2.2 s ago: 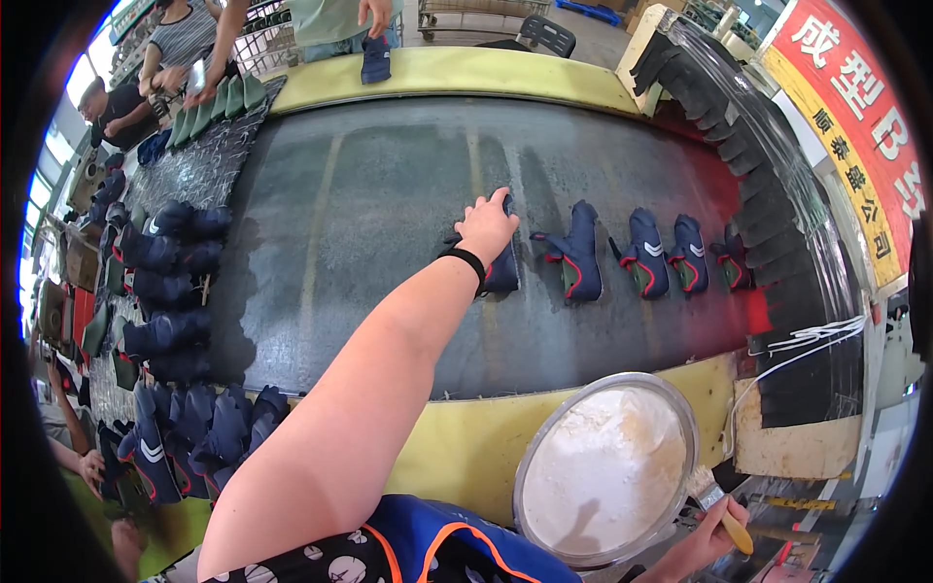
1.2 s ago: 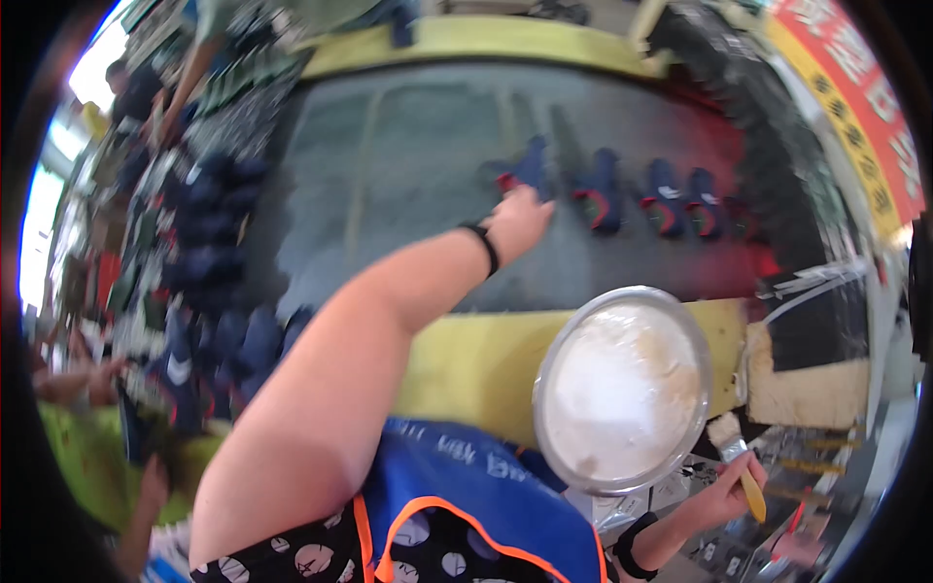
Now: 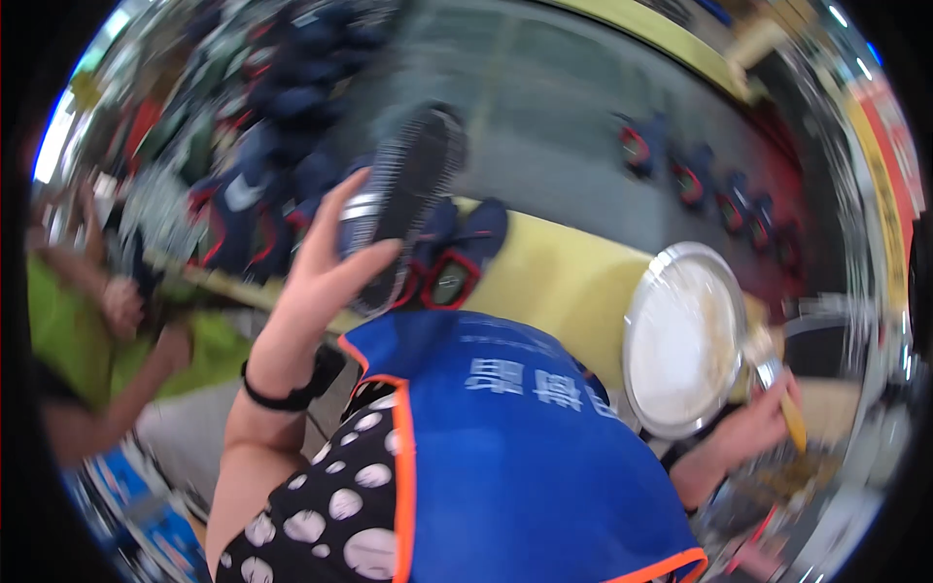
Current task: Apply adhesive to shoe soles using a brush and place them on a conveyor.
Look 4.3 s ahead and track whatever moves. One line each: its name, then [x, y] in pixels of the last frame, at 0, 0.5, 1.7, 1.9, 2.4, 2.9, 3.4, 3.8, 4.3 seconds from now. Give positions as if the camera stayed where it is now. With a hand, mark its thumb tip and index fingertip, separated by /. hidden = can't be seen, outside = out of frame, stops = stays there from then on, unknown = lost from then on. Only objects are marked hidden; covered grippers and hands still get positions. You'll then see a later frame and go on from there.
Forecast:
yellow-handled glue brush: [780, 391] [707, 361] [732, 370] [719, 359] [703, 370] [752, 371] [745, 413] [763, 384] [774, 364]
navy shoe with white chevrons: [401, 201] [601, 283] [604, 307] [605, 309] [620, 300] [605, 286] [602, 131] [631, 138] [631, 138]
left hand: [391, 250]/[373, 176] [622, 297]/[628, 266] [626, 321]/[629, 295] [624, 326]/[634, 291] [638, 324]/[645, 284] [624, 293]/[631, 265] [622, 150]/[604, 111] [638, 215]/[632, 209] [261, 106]/[286, 54]
right hand: [781, 379]/[783, 373] [696, 354]/[704, 356] [723, 346]/[728, 351] [713, 340]/[716, 345] [700, 348]/[697, 361] [745, 349]/[755, 349] [746, 404]/[750, 403] [769, 381]/[769, 386] [778, 356]/[781, 355]

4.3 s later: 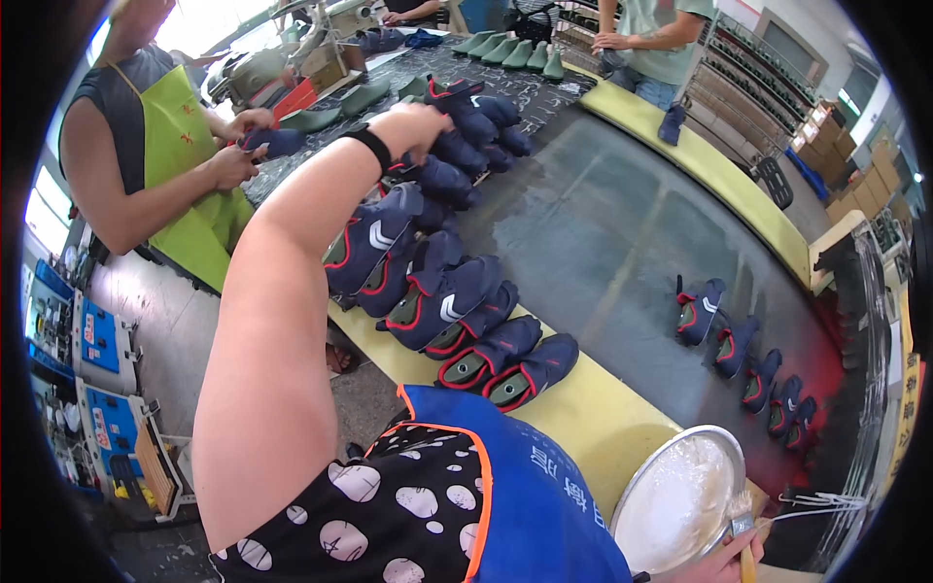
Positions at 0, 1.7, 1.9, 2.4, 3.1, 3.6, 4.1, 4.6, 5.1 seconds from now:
yellow-handled glue brush: [745, 536] [691, 538] [698, 556] [664, 538] [697, 536] [676, 535] [707, 535] [710, 568] [703, 576]
navy shoe with red trim: [461, 114] [628, 404] [654, 429] [664, 499] [663, 496] [679, 485] [672, 507] [690, 437] [681, 291]
left hand: [413, 162]/[449, 128] [607, 405]/[618, 376] [620, 423]/[644, 391] [639, 483]/[656, 462] [626, 475]/[654, 453] [638, 475]/[667, 444] [626, 485]/[664, 461] [637, 425]/[681, 380] [671, 308]/[670, 271]
right hand: [751, 529]/[754, 530] [693, 530]/[698, 534] [699, 537]/[703, 540] [663, 532]/[674, 529] [700, 520]/[697, 528] [685, 517]/[679, 525] [713, 514]/[716, 522] [713, 549]/[721, 550] [706, 563]/[711, 564]

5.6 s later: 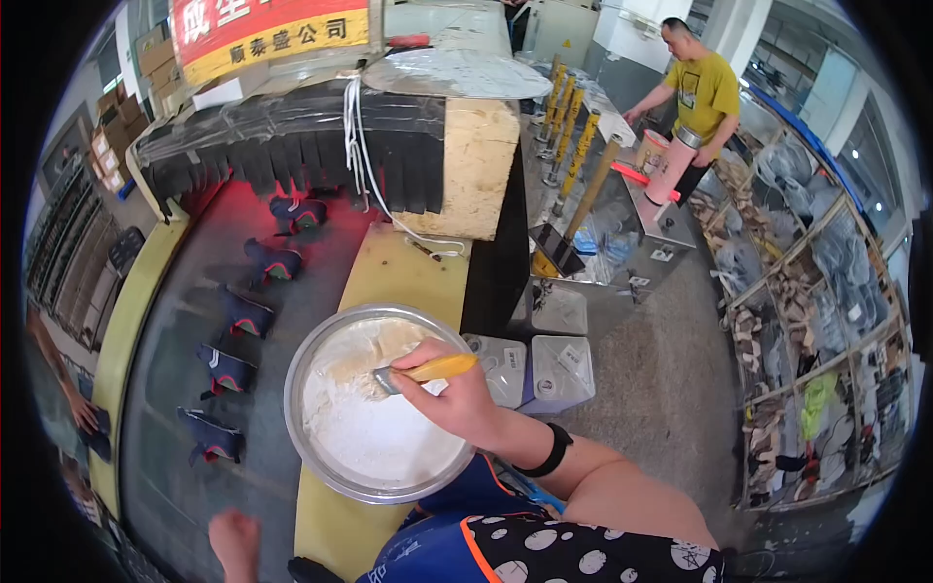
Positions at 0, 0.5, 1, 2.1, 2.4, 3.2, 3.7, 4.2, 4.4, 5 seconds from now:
yellow-handled glue brush: [420, 373] [425, 385] [421, 378] [410, 396] [416, 370] hidden hidden [423, 373] [417, 381] [368, 444]
navy shoe with white chevrons: hidden outside [327, 571] [313, 567] [312, 561] [300, 552] [288, 570] [305, 569] [323, 548] [328, 543]
left hand: [255, 522]/[245, 528] outside [351, 567]/[296, 561] [346, 580]/[316, 544] [343, 570]/[316, 533] [315, 551]/[290, 508] [311, 570]/[285, 526] [332, 570]/[297, 528] [336, 558]/[311, 511] [336, 553]/[329, 511]
right hand: [396, 379]/[402, 367] [404, 394]/[402, 384] [404, 384]/[402, 376] [401, 408]/[410, 392] [406, 385]/[407, 373] [405, 329]/[407, 324] [330, 390]/[331, 372] [416, 381]/[418, 372] [408, 384]/[405, 373] [363, 461]/[347, 452]

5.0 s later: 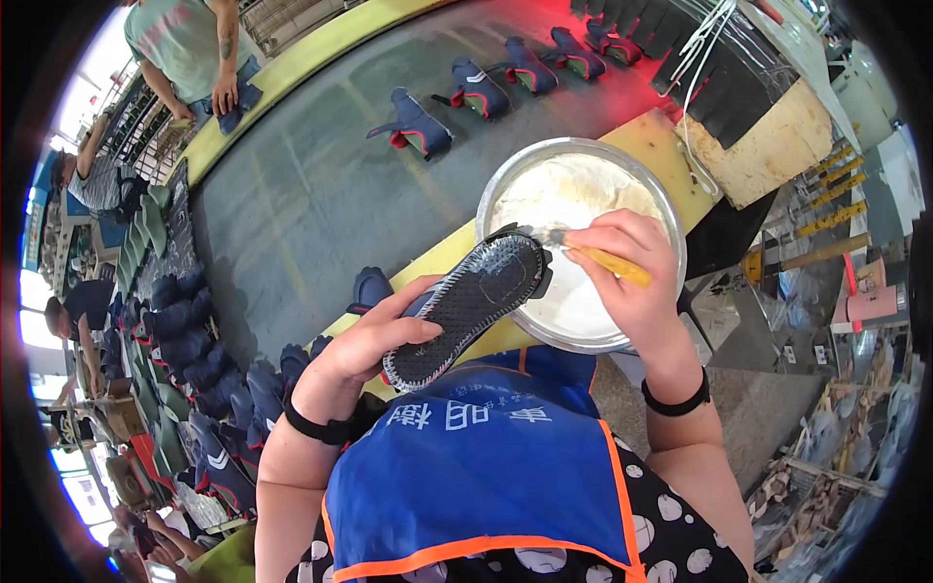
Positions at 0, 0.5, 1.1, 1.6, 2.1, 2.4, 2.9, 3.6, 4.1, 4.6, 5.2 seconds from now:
yellow-handled glue brush: [592, 254] [601, 257] [563, 297] [607, 242] [600, 219] [685, 218] [694, 231] [617, 252] [595, 254] [620, 258] [563, 320]
navy shoe with white chevrons: [466, 310] [460, 316] [465, 292] [472, 314] [450, 303] [374, 202] [390, 156] [408, 141] stops
navy shoe with red trim: [372, 297] [372, 297] [372, 297] [372, 297] [372, 297] [372, 297] [372, 297] [410, 322] [373, 315] [426, 312] [486, 310]
left hand: [438, 328]/[459, 285] [427, 344]/[447, 291] [444, 337]/[447, 273] [440, 341]/[458, 289] [410, 308]/[441, 285] [369, 199]/[374, 204] [403, 170]/[379, 163] [412, 349]/[380, 304] [385, 336]/[341, 300] [401, 335]/[409, 283] [470, 316]/[486, 290]
right hand: [566, 265]/[568, 244] [569, 248]/[578, 244] [532, 282]/[542, 292] [572, 230]/[585, 231] [584, 222]/[590, 210] [661, 214]/[667, 204] [678, 226]/[681, 217] [609, 246]/[614, 235] [581, 258]/[591, 252] [604, 256]/[612, 252] [562, 321]/[553, 307]

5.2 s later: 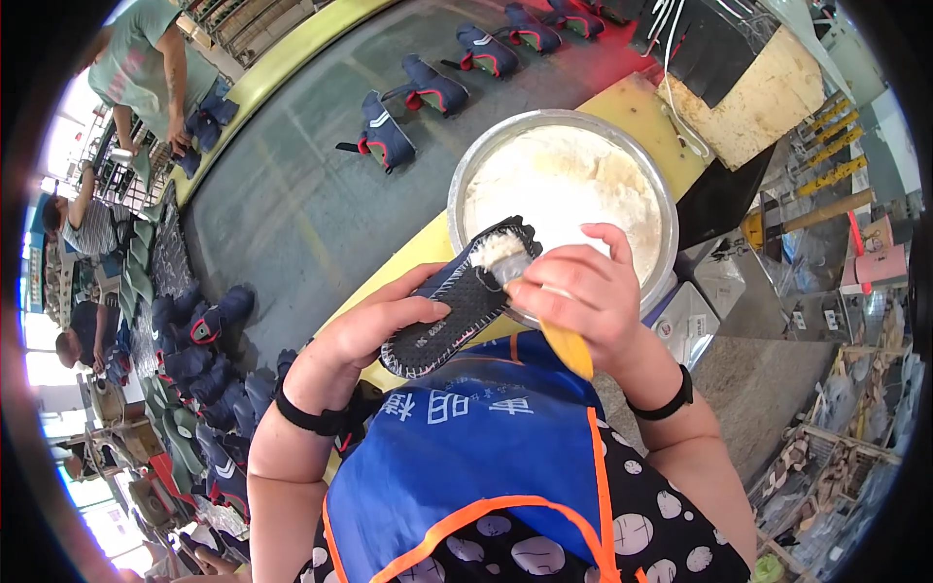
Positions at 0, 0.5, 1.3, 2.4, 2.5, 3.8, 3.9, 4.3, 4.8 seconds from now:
yellow-handled glue brush: [536, 303] [578, 250] [553, 291] [647, 177] [659, 177] [665, 168] [669, 170] [592, 147] [591, 216]
navy shoe with red trim: [458, 299] [457, 310] [453, 273] [382, 246] [366, 236] [369, 149] stops
navy shoe with white chevrons: [272, 422] [272, 422] [272, 422] [272, 422] [272, 422] [272, 422] [272, 421] [273, 419] [351, 322]
left hand: [442, 306]/[462, 277] [432, 323]/[460, 288] [439, 307]/[435, 243] [356, 267]/[381, 241] [344, 255]/[364, 229] [269, 344]/[246, 346] [282, 393]/[248, 384] [307, 437]/[259, 420] [330, 359]/[342, 303]
right hand: [536, 303]/[523, 290] [553, 245]/[561, 241] [528, 273]/[541, 283] [615, 182]/[618, 165] [633, 176]/[635, 160] [662, 160]/[663, 148] [658, 157]/[657, 144] [588, 143]/[585, 130] [573, 223]/[583, 214]

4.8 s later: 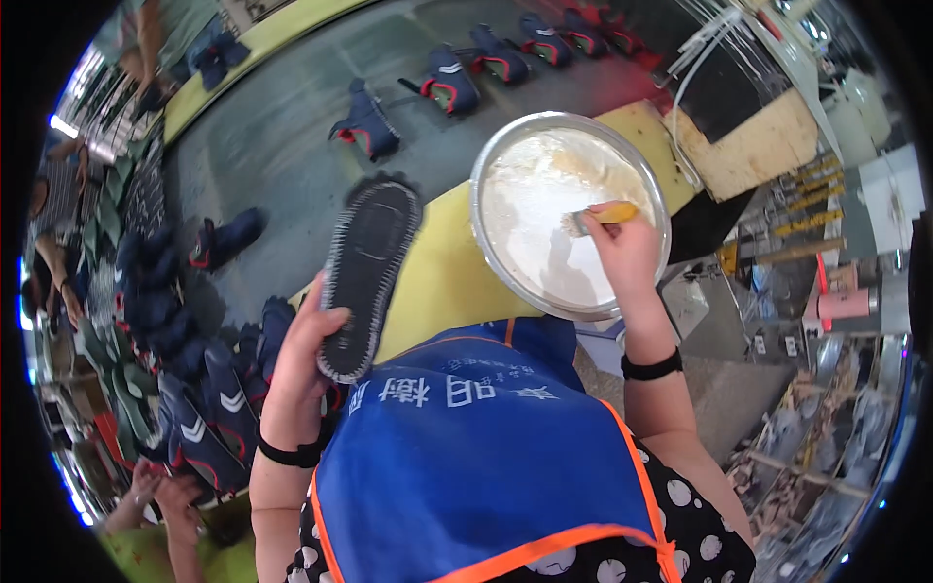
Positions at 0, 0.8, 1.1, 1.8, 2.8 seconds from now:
yellow-handled glue brush: [602, 216] [572, 265] [601, 230] [599, 211] [654, 203]
navy shoe with white chevrons: [366, 277] [477, 268] [473, 276] [465, 263] [441, 249]
left hand: [341, 312]/[355, 257] [460, 273]/[476, 254] [443, 278]/[467, 259] [445, 297]/[450, 234] [410, 265]/[429, 226]
right hand: [586, 219]/[595, 213] [563, 269]/[559, 251] [570, 229]/[581, 215] [570, 201]/[582, 215] [632, 187]/[642, 178]

